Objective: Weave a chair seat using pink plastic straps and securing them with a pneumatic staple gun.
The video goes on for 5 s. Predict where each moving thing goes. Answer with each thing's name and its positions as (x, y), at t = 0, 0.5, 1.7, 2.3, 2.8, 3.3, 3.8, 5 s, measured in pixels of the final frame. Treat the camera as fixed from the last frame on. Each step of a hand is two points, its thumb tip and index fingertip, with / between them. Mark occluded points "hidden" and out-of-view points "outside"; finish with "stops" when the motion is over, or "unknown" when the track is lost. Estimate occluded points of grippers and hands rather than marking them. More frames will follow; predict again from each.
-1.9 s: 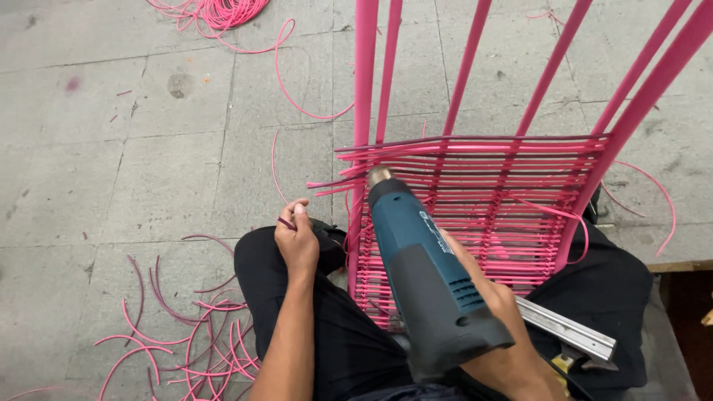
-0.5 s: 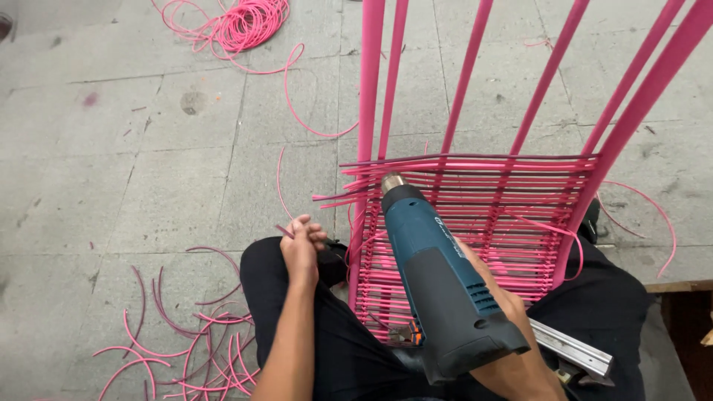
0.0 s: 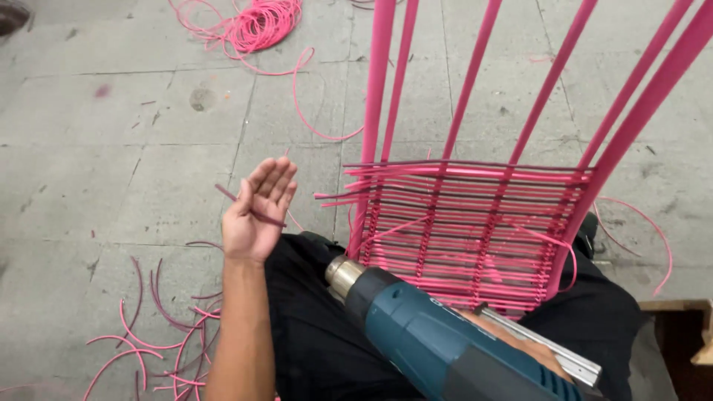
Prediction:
teal heat gun: hidden (472, 282) (414, 282) (465, 293) (428, 279) (420, 282) (428, 271) (457, 281)
short maroon strap piece: (250, 207) (234, 230) hidden hidden hidden hidden (351, 180) (336, 176)
left hand: (243, 181)/(272, 164) (226, 210)/(247, 199) (283, 218)/(283, 200) (382, 210)/(382, 173) (364, 209)/(349, 171) (355, 181)/(354, 179) (352, 177)/(350, 175) (343, 170)/(341, 173)

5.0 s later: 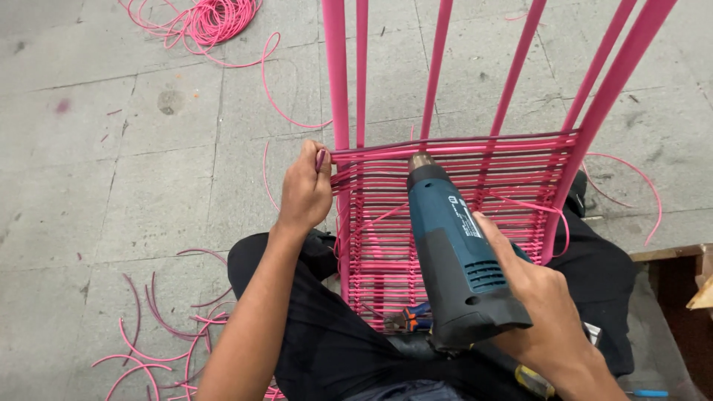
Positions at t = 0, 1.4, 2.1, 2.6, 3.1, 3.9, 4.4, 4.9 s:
teal heat gun: (457, 254) (446, 249) (415, 254) (418, 254) (443, 254) (413, 253) (415, 251) (445, 254)
short maroon strap piece: (320, 160) (314, 153) (319, 154) (315, 156) (314, 153) (312, 154) (313, 157) (304, 155)
pink and maroon weaving straps: (455, 146) (446, 148) (465, 145) (466, 141) (467, 139) (466, 140) (464, 139) (460, 139)
right hand: (467, 307)/(482, 206) (467, 295)/(466, 204) (446, 296)/(435, 201) (461, 302)/(448, 197) (480, 313)/(479, 201) (456, 299)/(442, 193) (458, 293)/(446, 191) (484, 308)/(478, 197)

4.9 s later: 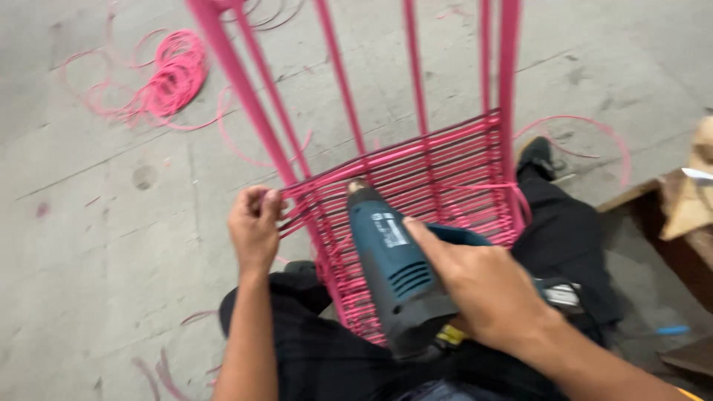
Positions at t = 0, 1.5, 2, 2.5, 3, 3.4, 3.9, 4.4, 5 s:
short maroon strap piece: (260, 202) (258, 184) hidden hidden hidden (323, 269) (302, 241) (293, 266) (297, 208)
pink and maroon weaving straps: (396, 151) (395, 140) (379, 152) (364, 177) (364, 177) (364, 177) (374, 176) (372, 173) (381, 168)
left hand: (272, 190)/(271, 192) (277, 171)/(271, 174) (327, 170)/(311, 183) (383, 343)/(377, 335) (349, 326)/(356, 316) (315, 279)/(320, 279) (279, 213)/(277, 216) (274, 206)/(269, 203) (285, 209)/(279, 199)

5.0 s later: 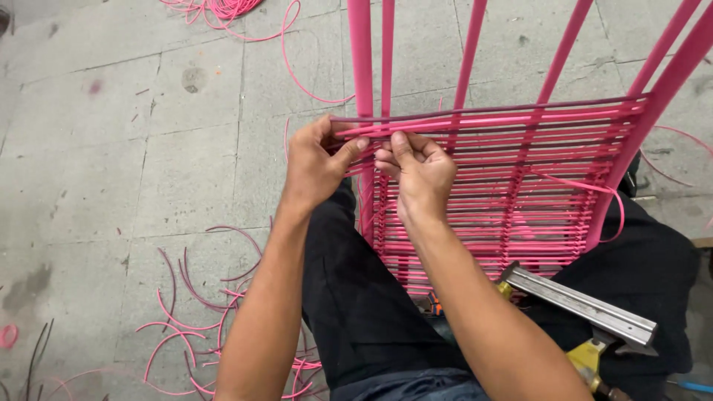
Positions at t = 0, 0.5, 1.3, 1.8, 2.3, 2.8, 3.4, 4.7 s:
yellow pneumatic staple gun: (566, 317) (566, 317) (534, 322) (533, 335) (533, 335) (533, 335) (533, 335) (533, 316)
pink and maroon weaving straps: (488, 118) (486, 120) (490, 111) (489, 109) (509, 116) (506, 112) (503, 114) (496, 111)
left hand: (365, 140)/(360, 127) (372, 132)/(358, 133) (368, 129)/(351, 135) (369, 126)/(350, 131) (370, 128)/(355, 132) (375, 130)/(358, 131) (366, 135)/(355, 133) (372, 124)/(356, 130)
right hand: (399, 133)/(397, 135) (394, 134)/(408, 133) (508, 344)/(515, 286) (473, 293)/(477, 257) (391, 105)/(405, 105) (397, 116)/(405, 105) (395, 120)/(408, 110) (515, 340)/(524, 276)

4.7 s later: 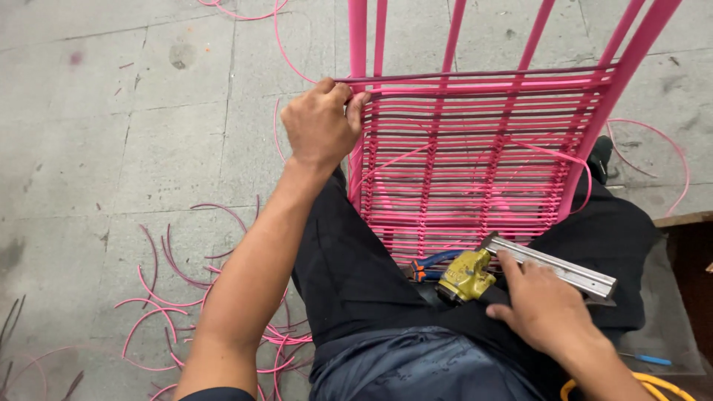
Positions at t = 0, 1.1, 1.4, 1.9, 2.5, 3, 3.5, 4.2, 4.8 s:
yellow pneumatic staple gun: (507, 281) (421, 182) (405, 161) (395, 152) (384, 150) (378, 146) (419, 231) (478, 272) (456, 279)
pink and maroon weaving straps: (479, 86) (464, 94) (463, 88) (462, 87) (461, 85) (460, 83) (464, 92) (480, 97) (479, 95)
right hand: (490, 306)/(501, 248) (402, 209)/(409, 185) (379, 190)/(384, 202) (372, 184)/(375, 187) (365, 181)/(371, 173) (363, 181)/(367, 173) (431, 260)/(413, 190) (467, 313)/(450, 261) (385, 102)/(390, 96)

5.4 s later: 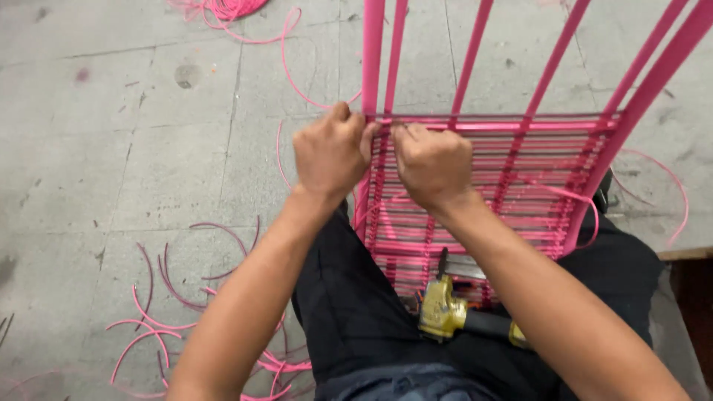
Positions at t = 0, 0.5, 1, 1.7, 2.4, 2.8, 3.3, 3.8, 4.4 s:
yellow pneumatic staple gun: (466, 307) (482, 297) (465, 304) (465, 304) (465, 304) (481, 296) (453, 273) (415, 186) (410, 180)
right hand: (398, 134)/(398, 133) (473, 332)/(474, 266) (409, 162)/(397, 117) (405, 170)/(394, 117) (423, 229)/(419, 183) (465, 332)/(461, 260) (445, 317)/(458, 242) (384, 220)/(391, 239) (382, 214)/(388, 227)

